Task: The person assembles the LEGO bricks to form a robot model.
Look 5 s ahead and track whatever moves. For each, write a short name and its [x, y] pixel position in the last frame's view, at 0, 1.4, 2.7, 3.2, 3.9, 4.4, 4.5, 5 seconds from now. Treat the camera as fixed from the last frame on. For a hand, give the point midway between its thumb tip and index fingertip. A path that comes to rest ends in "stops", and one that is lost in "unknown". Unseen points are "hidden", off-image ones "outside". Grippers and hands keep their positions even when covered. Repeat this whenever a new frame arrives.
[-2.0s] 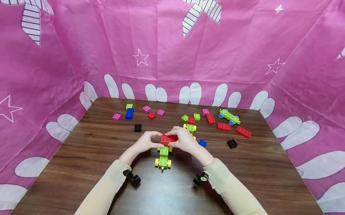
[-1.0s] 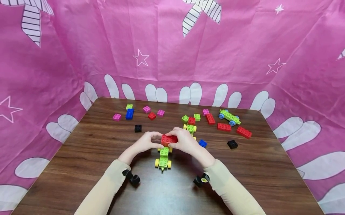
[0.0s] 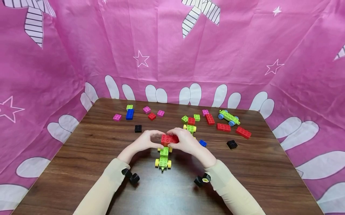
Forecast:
long red brick: [171, 139] [181, 141] [181, 141] [178, 140] [173, 135] stops
green car base with yellow wheels: [164, 156] [164, 157] [164, 157] [162, 155] [158, 152] stops
green car base with yellow wheels: [190, 128] [190, 128] [190, 132] [189, 132] [184, 143] [181, 150] stops
left hand: [168, 142] [188, 138] [186, 144] [184, 142] [178, 138] stops
right hand: [170, 140] [196, 120] [195, 122] [194, 122] [189, 129] [185, 136] [185, 137] [184, 140]

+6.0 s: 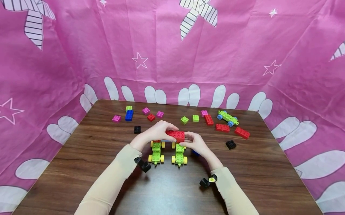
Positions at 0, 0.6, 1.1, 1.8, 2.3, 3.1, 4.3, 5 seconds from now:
left hand: [180, 136] [185, 137] [185, 137] [185, 137] [185, 138] [185, 138] [164, 120] [145, 124]
right hand: [183, 141] [184, 141] [184, 141] [184, 141] [184, 141] [184, 141] [181, 134] [172, 135]

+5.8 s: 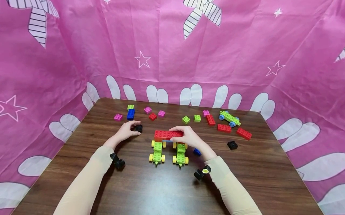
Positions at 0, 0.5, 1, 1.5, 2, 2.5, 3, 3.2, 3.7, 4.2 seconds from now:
black square brick: [139, 128] [139, 128] [140, 127] [145, 126] [149, 128] [152, 131] stops
left hand: [142, 128] [143, 129] [143, 127] [149, 127] [154, 130] [156, 133] stops

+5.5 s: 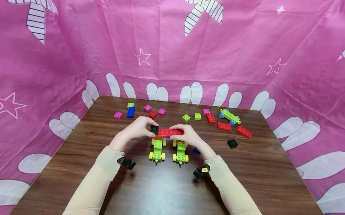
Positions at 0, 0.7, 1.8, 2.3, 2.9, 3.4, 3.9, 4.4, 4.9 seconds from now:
black square brick: [232, 143] [232, 143] [232, 143] [232, 143] [232, 143] [232, 143] [232, 142] [224, 135] [210, 129]
left hand: [159, 132] [160, 132] [182, 130] [185, 131] [184, 134] unknown
right hand: [173, 133] [173, 133] [202, 130] [223, 134] [233, 141] [236, 144] [235, 144] [227, 136] [212, 130]

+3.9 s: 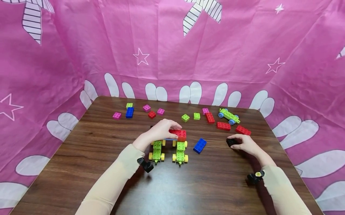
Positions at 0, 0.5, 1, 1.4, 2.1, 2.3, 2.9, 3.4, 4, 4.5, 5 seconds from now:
black square brick: [231, 142] [224, 135] [209, 129] [198, 128] [188, 131] stops
right hand: [234, 144] [226, 136] [212, 129] [200, 128] [188, 131] stops

